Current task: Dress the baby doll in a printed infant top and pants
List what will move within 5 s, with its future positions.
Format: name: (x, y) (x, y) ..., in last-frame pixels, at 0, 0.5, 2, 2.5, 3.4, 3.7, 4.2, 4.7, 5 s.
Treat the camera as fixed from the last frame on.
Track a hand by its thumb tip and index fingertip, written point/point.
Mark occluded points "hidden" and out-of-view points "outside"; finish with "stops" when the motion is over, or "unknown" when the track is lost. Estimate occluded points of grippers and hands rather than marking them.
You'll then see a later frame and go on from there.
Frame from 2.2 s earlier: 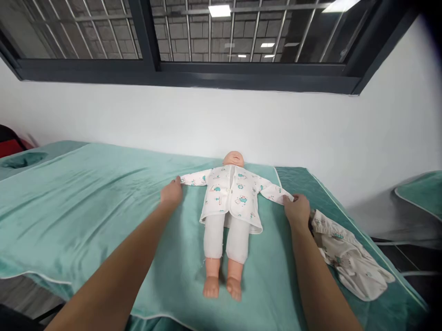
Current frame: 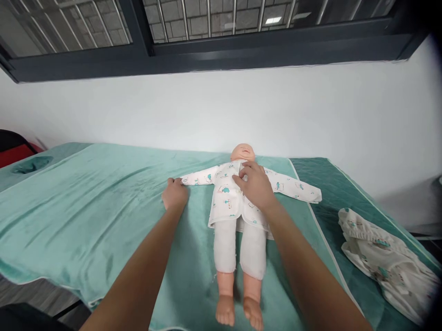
white printed infant pants: (386, 265) (386, 265) (377, 251) outside hidden hidden hidden outside outside
right hand: (235, 176)/(240, 180) (243, 176)/(239, 168) (401, 250)/(395, 235) outside/(390, 214) unknown

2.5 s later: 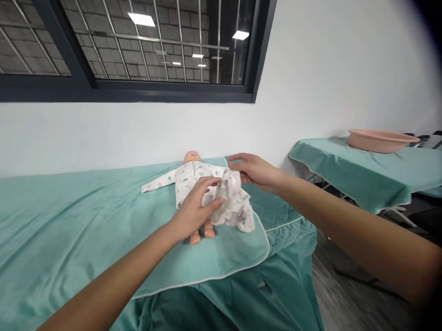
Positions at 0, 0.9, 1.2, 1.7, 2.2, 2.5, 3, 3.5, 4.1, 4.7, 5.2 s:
white printed infant pants: (233, 202) (209, 229) (214, 218) (206, 223) (200, 220) (196, 212) (197, 232) (197, 215) (199, 228) (200, 241) (196, 224)
left hand: (219, 198)/(221, 183) (190, 190)/(193, 184) (199, 182)/(201, 178) (209, 200)/(211, 195) (202, 199)/(208, 198) (187, 189)/(196, 180) (190, 212)/(199, 202) (195, 206)/(202, 199) (204, 201)/(206, 199) (211, 222)/(213, 223) (202, 207)/(205, 203)
right hand: (230, 166)/(227, 161) (211, 137)/(225, 156) (197, 163)/(205, 174) (213, 168)/(209, 176) (208, 174)/(205, 177) (206, 177)/(203, 183) (206, 174)/(198, 177) (206, 178)/(199, 175) (210, 217)/(205, 216) (215, 222)/(212, 220) (216, 204)/(216, 204)

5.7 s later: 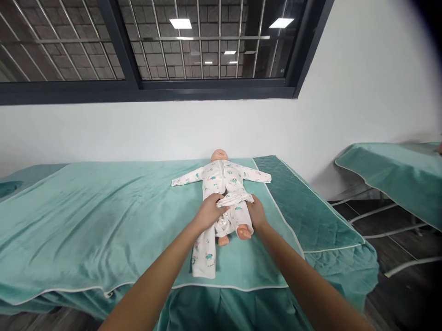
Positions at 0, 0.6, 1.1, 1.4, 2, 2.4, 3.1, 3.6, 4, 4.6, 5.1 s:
white printed infant pants: (222, 221) (218, 223) (219, 226) (219, 224) (220, 221) (226, 220) (229, 238) (230, 241) (231, 243) (225, 236) (223, 226)
left hand: (229, 206)/(228, 202) (221, 200)/(221, 198) (220, 208)/(219, 205) (219, 199)/(216, 198) (216, 199)/(217, 195) (219, 202)/(220, 204) (220, 234)/(224, 233) (214, 238)/(216, 242) (217, 237)/(217, 235) (207, 210)/(207, 214) (208, 201)/(205, 202)
right hand: (243, 200)/(242, 200) (226, 207)/(226, 196) (224, 200)/(224, 197) (220, 207)/(218, 205) (218, 213)/(217, 208) (223, 201)/(224, 203) (226, 217)/(221, 216) (225, 220)/(221, 214) (226, 224)/(223, 223) (222, 223)/(221, 220) (224, 209)/(224, 210)

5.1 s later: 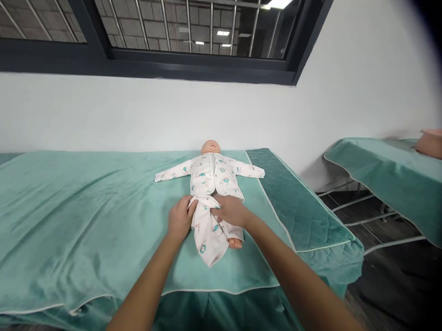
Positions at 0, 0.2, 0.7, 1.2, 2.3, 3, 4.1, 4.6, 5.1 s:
white printed infant top: (214, 175) (214, 175) (214, 175) (214, 175) (213, 170) (236, 174) (186, 176) (227, 158) (227, 158)
left hand: (196, 201)/(193, 201) (192, 215)/(189, 217) (194, 214)/(193, 214) (195, 210)/(194, 209) (188, 183)/(190, 185) (179, 185)/(177, 182) (174, 168)/(171, 171) (199, 171)/(197, 176) (202, 177)/(200, 183)
right hand: (214, 210)/(215, 211) (217, 205)/(215, 207) (218, 206)/(216, 205) (215, 203)/(215, 203) (245, 176)/(246, 181) (253, 186)/(257, 181) (224, 168)/(223, 170) (205, 201)/(217, 201) (213, 211)/(214, 211)

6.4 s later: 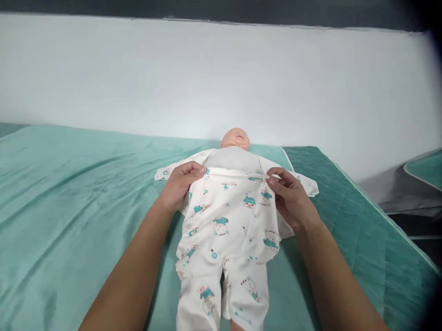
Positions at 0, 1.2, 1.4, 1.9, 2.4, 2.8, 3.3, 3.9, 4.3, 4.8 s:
white printed infant pants: (228, 239) (226, 241) (225, 241) (228, 238) (237, 239) (237, 238) (238, 242) (234, 237) stops
left hand: (207, 170)/(202, 176) (204, 183)/(205, 177) (204, 189)/(208, 185) (209, 190)/(217, 180) (210, 183)/(217, 183) (209, 169)/(211, 167) (232, 177)/(229, 172) (215, 160)/(211, 165) (214, 167)/(211, 171) (214, 170)/(211, 173)
right hand: (268, 180)/(268, 177) (259, 184)/(261, 189) (259, 193)/(260, 192) (260, 190)/(262, 184) (263, 186)/(264, 179) (265, 174)/(265, 174) (256, 175)/(252, 176) (258, 174)/(255, 179) (262, 171)/(261, 175) (259, 180)/(262, 181)

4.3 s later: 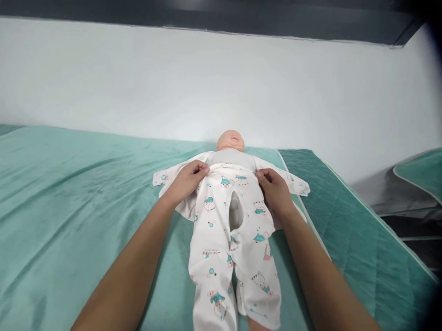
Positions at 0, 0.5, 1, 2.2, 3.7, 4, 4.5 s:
left hand: (210, 168)/(208, 172) (210, 171)/(207, 174) (203, 167)/(201, 168) (211, 180)/(215, 173) (215, 175)/(217, 175) (213, 178)/(215, 173) (214, 174)/(218, 172)
right hand: (257, 172)/(257, 177) (254, 181)/(257, 182) (257, 170)/(261, 176) (257, 181)/(256, 181) (250, 187)/(241, 179) (251, 185)/(242, 180) (253, 181)/(242, 177)

